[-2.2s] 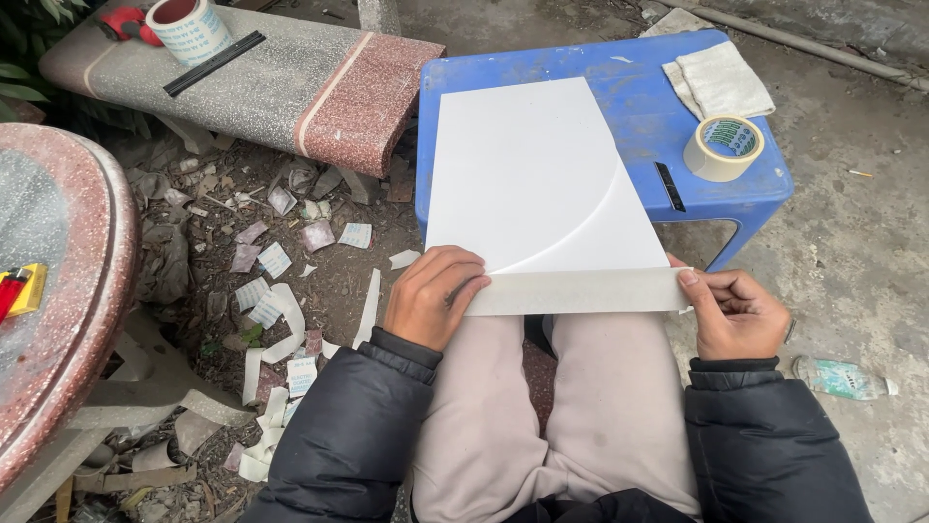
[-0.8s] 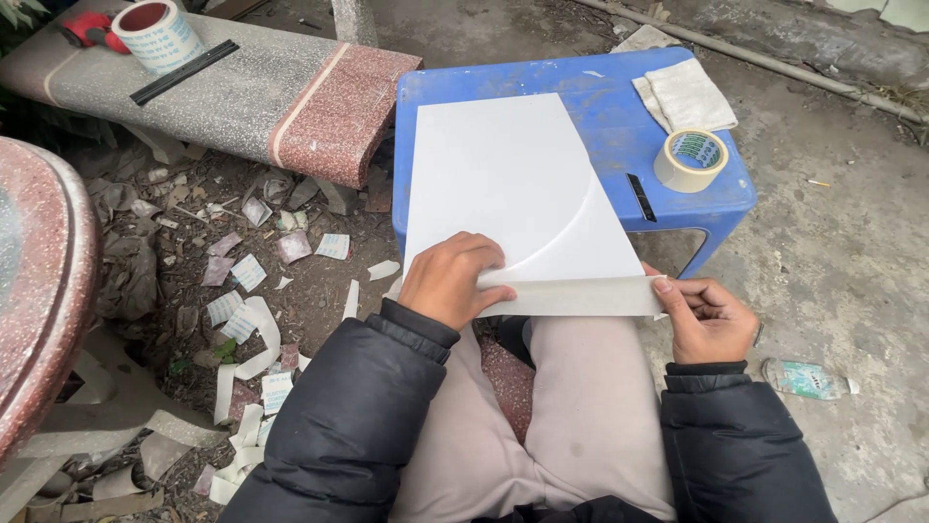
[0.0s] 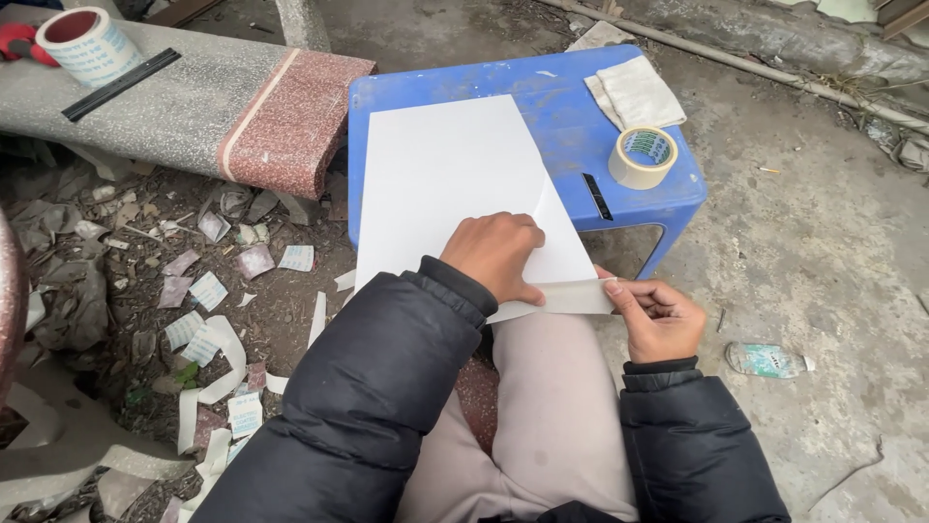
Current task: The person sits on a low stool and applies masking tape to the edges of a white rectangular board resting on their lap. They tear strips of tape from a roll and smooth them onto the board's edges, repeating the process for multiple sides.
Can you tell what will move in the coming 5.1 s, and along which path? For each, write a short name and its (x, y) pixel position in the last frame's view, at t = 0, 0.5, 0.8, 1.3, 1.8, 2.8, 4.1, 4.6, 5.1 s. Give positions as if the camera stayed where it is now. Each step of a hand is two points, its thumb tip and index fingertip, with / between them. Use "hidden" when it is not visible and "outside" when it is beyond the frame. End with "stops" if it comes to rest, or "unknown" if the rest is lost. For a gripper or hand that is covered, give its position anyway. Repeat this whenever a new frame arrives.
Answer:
torn masking tape strip: (563, 298) (588, 292) (562, 299) (567, 300) (602, 283) (493, 304) (493, 303) (512, 273) (521, 280)
left hand: (537, 305)/(534, 248) (573, 293)/(585, 249) (580, 296)/(589, 260) (588, 291)/(588, 265) (597, 289)/(591, 266) (347, 327)/(329, 277) (396, 329)/(381, 266) (376, 300)/(374, 254) (378, 312)/(377, 256)
right hand: (610, 281)/(618, 281) (609, 280)/(613, 280) (606, 281)/(611, 281) (630, 265)/(636, 253) (632, 269)/(609, 265) (625, 283)/(632, 249) (579, 305)/(589, 237) (671, 260)/(621, 203) (689, 249)/(621, 212)

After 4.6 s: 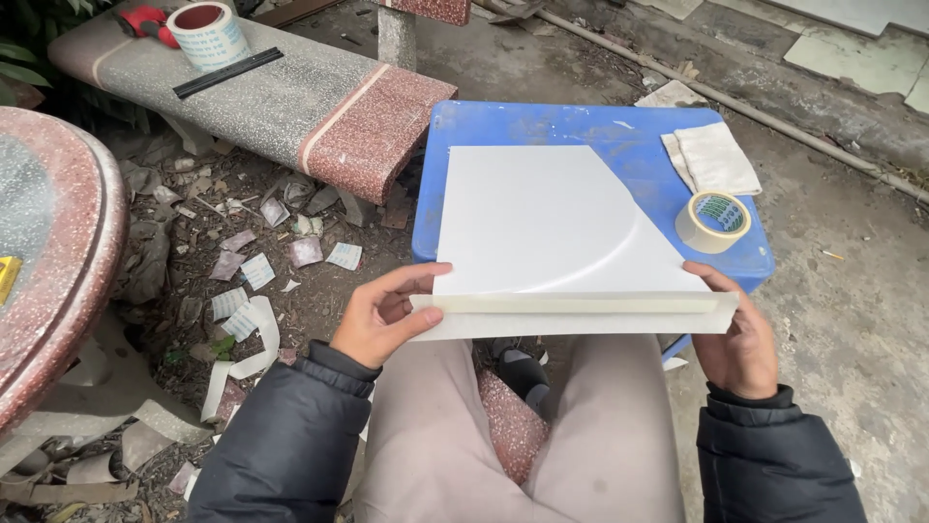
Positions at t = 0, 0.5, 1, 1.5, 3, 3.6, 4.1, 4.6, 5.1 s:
torn masking tape strip: (572, 314) (580, 323) (585, 330) (585, 331) (579, 329) (571, 322) (568, 319) (549, 314) (540, 321)
left hand: (440, 315)/(445, 271) (441, 326)/(447, 273) (440, 315)/(450, 283) (444, 307)/(452, 285) (446, 328)/(448, 337) (439, 319)/(419, 286) (450, 313)/(430, 296) (445, 289)/(432, 276) (439, 302)/(423, 282)
right hand: (742, 333)/(692, 265) (765, 325)/(690, 274) (756, 328)/(691, 279) (754, 326)/(691, 279) (721, 322)/(686, 282) (722, 322)/(685, 285) (680, 333)/(685, 286) (639, 335)/(676, 282) (680, 346)/(684, 309)

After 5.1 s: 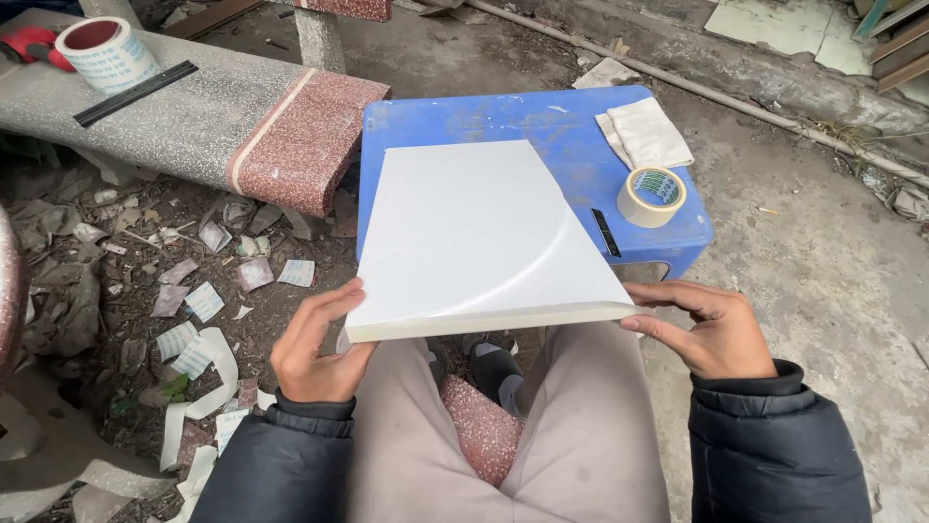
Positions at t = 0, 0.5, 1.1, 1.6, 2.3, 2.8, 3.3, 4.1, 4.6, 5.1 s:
right hand: (627, 326)/(627, 288) (618, 332)/(641, 271) (642, 298)/(644, 287) (639, 289)/(640, 296) (618, 302)/(618, 309) (568, 319)/(572, 298) (578, 322)/(586, 321) (427, 399)/(428, 344) (404, 373)/(393, 332) (408, 378)/(399, 340)

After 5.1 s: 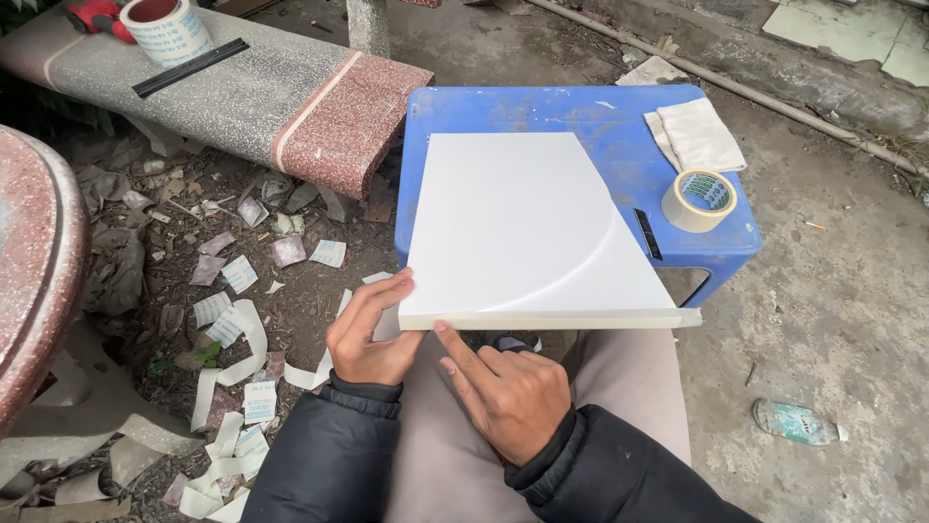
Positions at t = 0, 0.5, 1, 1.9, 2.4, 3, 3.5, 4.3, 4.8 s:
torn masking tape strip: (543, 320) (541, 320) (541, 323) (542, 327) (548, 322) (538, 318) (538, 325) (529, 329) (524, 328)
right hand: (447, 361)/(442, 323) (441, 349)/(429, 320) (460, 344)/(446, 323) (486, 331)/(473, 322) (518, 344)/(506, 314) (778, 316)/(749, 303) (496, 325)/(508, 371) (752, 311)/(718, 294) (660, 337)/(666, 318)

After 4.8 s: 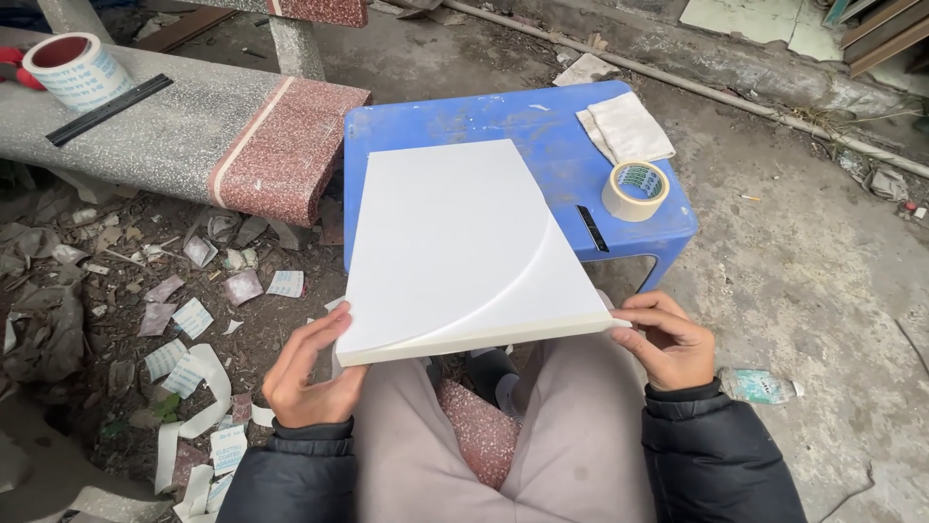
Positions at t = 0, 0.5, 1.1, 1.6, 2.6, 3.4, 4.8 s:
white rectangular board: (457, 240) (457, 241) (460, 238) (464, 236) (461, 252) (429, 245) (490, 290)
torn masking tape strip: (479, 341) (475, 338) (478, 333) (492, 331) (492, 361) (335, 379) hidden
left hand: (370, 339)/(348, 321) (372, 330)/(351, 326) (373, 324)/(354, 320) (388, 328)/(365, 324) (456, 351)/(457, 327) (302, 346)/(315, 319) (331, 318)/(343, 317)
right hand: (612, 331)/(616, 312) (616, 309)/(605, 321) (611, 301)/(555, 288) (607, 269)/(552, 254) (608, 284)/(552, 279) (495, 258)/(488, 230) (488, 343)/(485, 323)

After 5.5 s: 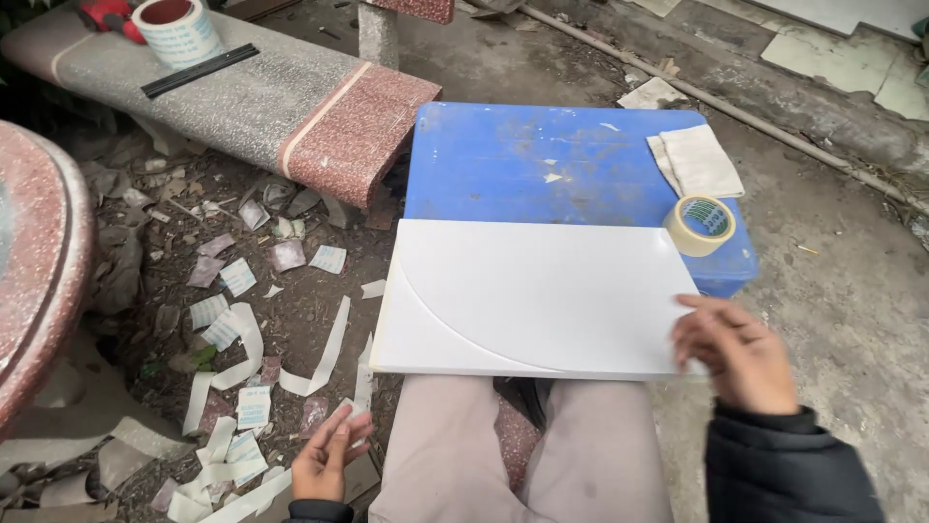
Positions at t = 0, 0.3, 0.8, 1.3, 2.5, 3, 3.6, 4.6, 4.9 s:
cream masking tape roll: (700, 225) (700, 225) (725, 211) (685, 271) (553, 336) (551, 328) (552, 354) (629, 370) (662, 353)
left hand: (344, 427)/(349, 407) (368, 437)/(368, 419) (345, 398)/(356, 380) (408, 379)/(436, 391) (548, 366)/(534, 323) (520, 351)/(521, 353) (507, 350)/(512, 355) (297, 304)/(285, 306) (242, 317)/(230, 322)
right hand: (697, 317)/(680, 304) (747, 302)/(745, 307) (720, 234)/(734, 220) (683, 298)/(695, 282) (563, 374)/(551, 347) (545, 371)/(556, 341) (531, 364)/(555, 356) (599, 360)/(630, 371) (636, 343)/(671, 358)

